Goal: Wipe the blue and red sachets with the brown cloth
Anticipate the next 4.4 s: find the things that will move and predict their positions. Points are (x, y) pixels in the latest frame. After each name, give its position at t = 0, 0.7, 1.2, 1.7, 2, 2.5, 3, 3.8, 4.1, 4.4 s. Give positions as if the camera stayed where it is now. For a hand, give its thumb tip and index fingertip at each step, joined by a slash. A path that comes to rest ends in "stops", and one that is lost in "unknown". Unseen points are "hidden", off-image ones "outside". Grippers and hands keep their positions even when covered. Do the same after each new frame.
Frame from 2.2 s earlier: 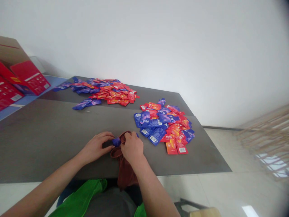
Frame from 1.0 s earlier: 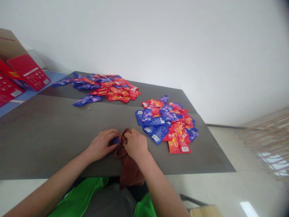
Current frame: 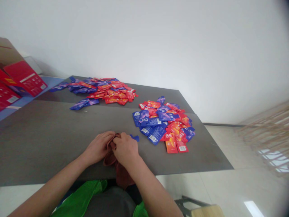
brown cloth: (119, 166) (130, 168) (131, 166) (129, 165) (138, 166) (140, 162) (144, 159) (164, 160) (171, 160) (188, 163)
blue sachet: (134, 138) (123, 141) (124, 142) (131, 139) (136, 137) hidden hidden hidden hidden hidden
right hand: (114, 143)/(116, 143) (134, 135)/(135, 136) (134, 136)/(135, 137) (126, 138)/(127, 139) (145, 139)/(145, 138) (146, 127)/(146, 129) (145, 127)/(143, 128) unknown

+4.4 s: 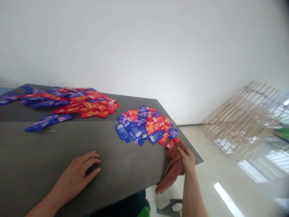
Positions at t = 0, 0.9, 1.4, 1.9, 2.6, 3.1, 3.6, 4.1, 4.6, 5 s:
brown cloth: (173, 167) (133, 165) (110, 167) (105, 161) (106, 161) (110, 166) (114, 179) (118, 180) (114, 181) (122, 183)
blue sachet: (43, 124) (43, 124) (43, 124) (43, 124) (41, 128) (40, 132) (70, 150) (98, 167) (98, 167) (107, 161)
left hand: (100, 170)/(100, 163) (96, 173)/(100, 167) (61, 186)/(78, 171) (40, 126)/(35, 123) unknown
right hand: (178, 147)/(178, 149) (126, 143)/(130, 145) (108, 145)/(107, 145) (107, 147)/(105, 148) (108, 147)/(104, 147) (107, 146)/(106, 146) (108, 154)/(109, 152) (117, 148)/(118, 148) (109, 155)/(110, 154) (118, 154)/(119, 154)

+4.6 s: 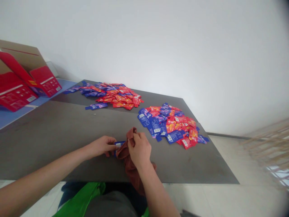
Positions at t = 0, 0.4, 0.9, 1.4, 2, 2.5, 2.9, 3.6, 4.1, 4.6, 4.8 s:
brown cloth: (131, 163) (137, 168) (135, 169) (144, 169) (146, 171) (150, 172) (143, 170) (153, 172) (153, 173) (152, 172) (142, 169)
blue sachet: (120, 147) (127, 145) (130, 145) (134, 145) (136, 145) (137, 145) (132, 145) (138, 145) (138, 144) (137, 144) (130, 148)
left hand: (120, 148)/(118, 150) (122, 146)/(119, 150) (124, 145)/(120, 149) (129, 145)/(124, 148) stops
right hand: (129, 140)/(130, 139) (136, 142)/(137, 142) (130, 145)/(130, 145) (144, 143)/(144, 144) (149, 143)/(149, 143) (152, 143)/(152, 143) (139, 146)/(139, 146) (153, 142)/(153, 143) (153, 143)/(152, 144) (152, 142)/(152, 142) (138, 145)/(138, 145)

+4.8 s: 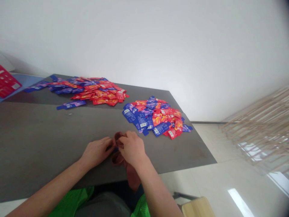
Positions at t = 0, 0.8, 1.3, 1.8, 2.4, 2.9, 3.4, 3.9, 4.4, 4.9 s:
brown cloth: (129, 168) (142, 167) (145, 170) (145, 168) (145, 168) (116, 169) (119, 169) (129, 169) stops
blue sachet: (116, 148) (126, 141) (126, 142) (126, 138) (125, 133) (107, 140) (113, 143) (122, 142) (119, 142) (117, 143)
left hand: (115, 146)/(111, 149) (115, 146)/(111, 149) (103, 158)/(109, 152) unknown
right hand: (123, 144)/(124, 144) (144, 140)/(144, 141) (150, 150)/(149, 150) (150, 151)/(149, 150) (150, 151)/(149, 151) (116, 151)/(114, 146) (120, 142)/(121, 142) (134, 139)/(135, 140) (129, 141)/(129, 141) (124, 140)/(125, 141)

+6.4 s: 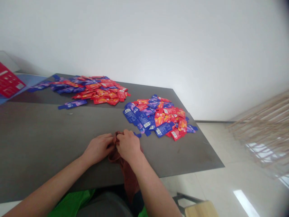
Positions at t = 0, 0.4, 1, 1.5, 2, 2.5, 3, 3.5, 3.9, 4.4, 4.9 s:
brown cloth: (127, 170) (141, 169) (135, 167) (133, 167) (137, 167) (143, 163) (137, 157) (135, 151) (136, 149) (135, 150) (136, 160)
blue sachet: (137, 135) (130, 138) (125, 137) (125, 137) (139, 133) hidden hidden hidden hidden hidden hidden
blue sachet: (74, 104) (74, 104) (74, 104) (74, 104) (74, 104) (74, 104) (74, 104) (74, 104) (75, 105) (76, 107) (83, 116)
left hand: (115, 144)/(112, 147) (117, 144)/(111, 148) (117, 144)/(110, 149) (116, 145)/(110, 149) (117, 144)/(110, 149) (116, 145)/(110, 149) (110, 151)/(108, 151) unknown
right hand: (121, 140)/(122, 140) (143, 136)/(143, 136) (132, 135)/(134, 134) (132, 135)/(133, 134) (142, 133)/(143, 134) (151, 133)/(151, 132) (140, 138)/(138, 137) (139, 140)/(138, 137) (140, 142)/(140, 138) (140, 140)/(139, 138) (140, 139)/(138, 137)

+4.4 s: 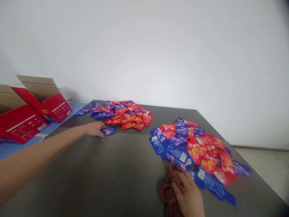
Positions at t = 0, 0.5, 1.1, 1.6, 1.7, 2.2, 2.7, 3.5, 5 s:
brown cloth: (170, 193) (174, 212) outside outside outside outside outside outside (154, 210)
blue sachet: (108, 131) (116, 144) (124, 161) (131, 177) (127, 183) (135, 176) (140, 174) (135, 171) (136, 174)
left hand: (104, 136)/(103, 132) (113, 150)/(116, 146) (133, 179)/(135, 168) (132, 175)/(136, 169) (132, 174)/(136, 169) (133, 176)/(132, 174) (135, 178)/(130, 181) (133, 178)/(131, 181) (132, 178)/(130, 182)
right hand: (174, 180)/(172, 174) (174, 178)/(171, 173) (135, 184)/(135, 179) (139, 178)/(140, 174) (138, 179)/(139, 175) (151, 181)/(150, 176) (156, 171)/(155, 167) (145, 169)/(145, 166) (147, 163)/(145, 162)

